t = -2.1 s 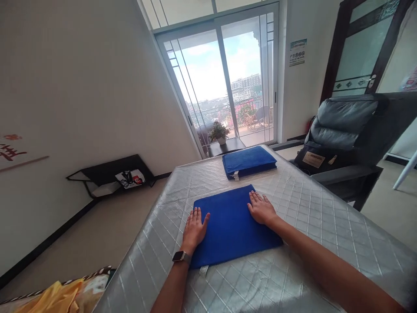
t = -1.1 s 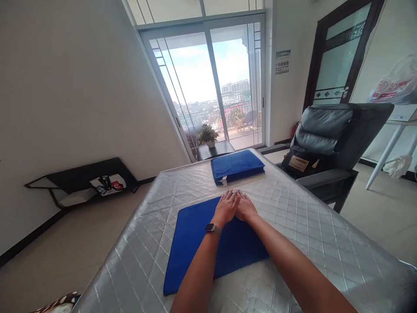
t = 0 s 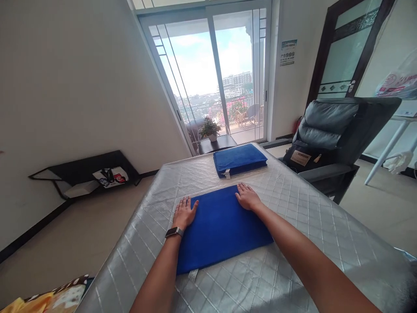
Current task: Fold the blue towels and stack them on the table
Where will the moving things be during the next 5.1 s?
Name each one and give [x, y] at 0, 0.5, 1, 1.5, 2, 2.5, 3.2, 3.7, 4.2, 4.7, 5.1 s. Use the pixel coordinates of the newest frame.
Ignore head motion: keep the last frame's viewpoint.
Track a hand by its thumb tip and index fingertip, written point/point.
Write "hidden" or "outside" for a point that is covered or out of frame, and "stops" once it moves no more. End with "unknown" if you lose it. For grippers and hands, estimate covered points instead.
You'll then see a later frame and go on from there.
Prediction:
left hand: [197, 203]/[188, 197] [248, 191]/[243, 185] [212, 199]/[204, 194] [202, 201]/[192, 196] [201, 202]/[192, 196] [246, 190]/[242, 184] [199, 204]/[192, 198] [201, 203]/[191, 198] [247, 200]/[241, 193] [196, 217]/[187, 210] [196, 217]/[185, 211]
right hand: [235, 194]/[238, 185] [238, 198]/[237, 186] [235, 194]/[238, 185] [235, 194]/[237, 185] [235, 193]/[237, 184] [238, 197]/[236, 186] [235, 193]/[237, 185] [234, 200]/[236, 190] [237, 205]/[236, 191] [234, 200]/[236, 189] [239, 218]/[242, 204]

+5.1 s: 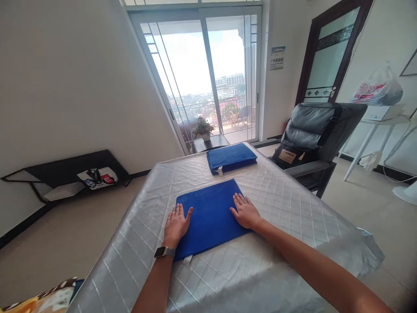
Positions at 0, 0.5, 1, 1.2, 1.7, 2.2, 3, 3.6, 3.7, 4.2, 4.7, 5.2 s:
left hand: [190, 211]/[180, 206] [245, 209]/[238, 198] [191, 234]/[186, 220] [194, 235]/[183, 223] [190, 239]/[185, 224] [249, 225]/[243, 209] [191, 249]/[181, 233] [190, 254]/[181, 236] [189, 257]/[182, 238] [195, 261]/[190, 256] [181, 260]/[188, 254] [176, 266]/[181, 261]
right hand: [231, 209]/[233, 197] [235, 211]/[233, 198] [232, 208]/[234, 197] [234, 209]/[232, 198] [238, 226]/[241, 211] [243, 227]/[241, 211] [239, 226]/[240, 211] [242, 238]/[243, 219] [247, 239]/[245, 224] [252, 229]/[250, 231] [256, 230]/[251, 228] [257, 233]/[252, 233]

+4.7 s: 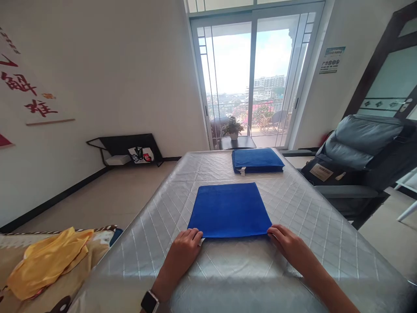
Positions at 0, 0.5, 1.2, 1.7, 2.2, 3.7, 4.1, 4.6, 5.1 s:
left hand: [197, 238]/[203, 236] [193, 241]/[197, 239] [191, 247]/[195, 247] [198, 237]/[201, 241] [249, 231]/[247, 213] [244, 207]/[237, 197] [210, 211]/[202, 200] [211, 210]/[202, 201] [209, 208]/[198, 200]
right hand: [272, 235]/[267, 232] [273, 240]/[267, 238] [270, 241]/[269, 245] [251, 224]/[254, 210] [254, 224]/[256, 210] [250, 207]/[254, 197] [250, 206]/[255, 197] [244, 193]/[247, 185] [245, 194]/[250, 186]

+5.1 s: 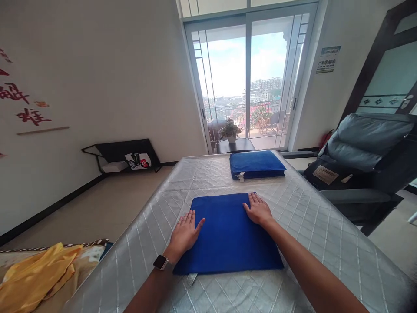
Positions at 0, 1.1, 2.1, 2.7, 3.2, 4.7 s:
left hand: [204, 222]/[193, 212] [209, 205]/[202, 198] [246, 211]/[240, 201] [210, 210]/[201, 200] [209, 208]/[201, 199] [208, 205]/[200, 198]

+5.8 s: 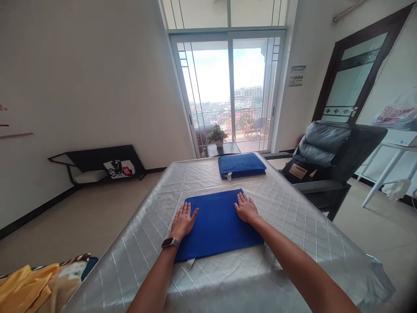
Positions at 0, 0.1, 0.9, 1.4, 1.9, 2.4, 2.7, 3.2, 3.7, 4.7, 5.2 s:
folded blue towel: [218, 222] [218, 222] [218, 222] [218, 222] [218, 222] [218, 222] [218, 222] [218, 222] [216, 222] [226, 234] [257, 233]
left hand: [196, 212]/[189, 206] [197, 212]/[189, 206] [244, 219]/[240, 208] [195, 236]/[187, 222] [195, 235]/[188, 221] [253, 236]/[250, 218] [217, 240]/[214, 223] [191, 250]/[189, 237] [196, 255]/[190, 259] [185, 276]/[187, 272] unknown
right hand: [235, 204]/[238, 195] [236, 207]/[238, 197] [240, 215]/[240, 204] [238, 214]/[241, 203] [243, 236]/[246, 222] [245, 237]/[245, 222] [243, 237]/[245, 222] [252, 239]/[245, 234] [259, 243]/[255, 245] [278, 241]/[269, 236] [325, 246]/[315, 232]

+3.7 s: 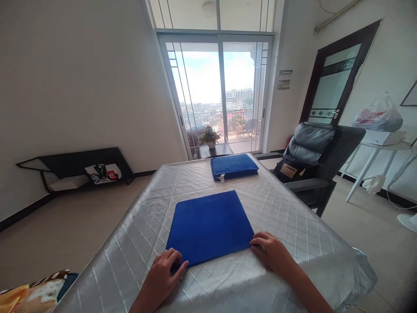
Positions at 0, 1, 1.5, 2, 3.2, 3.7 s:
folded blue towel: [209, 225] [219, 238] [251, 236] [250, 197] [235, 163] [234, 163]
left hand: [188, 261]/[182, 266] [176, 286]/[178, 281] unknown
right hand: [253, 244]/[249, 246] [272, 242]/[263, 237] [317, 244]/[307, 230] [274, 164]/[270, 166] [258, 168]/[256, 168] [248, 174]/[246, 168]

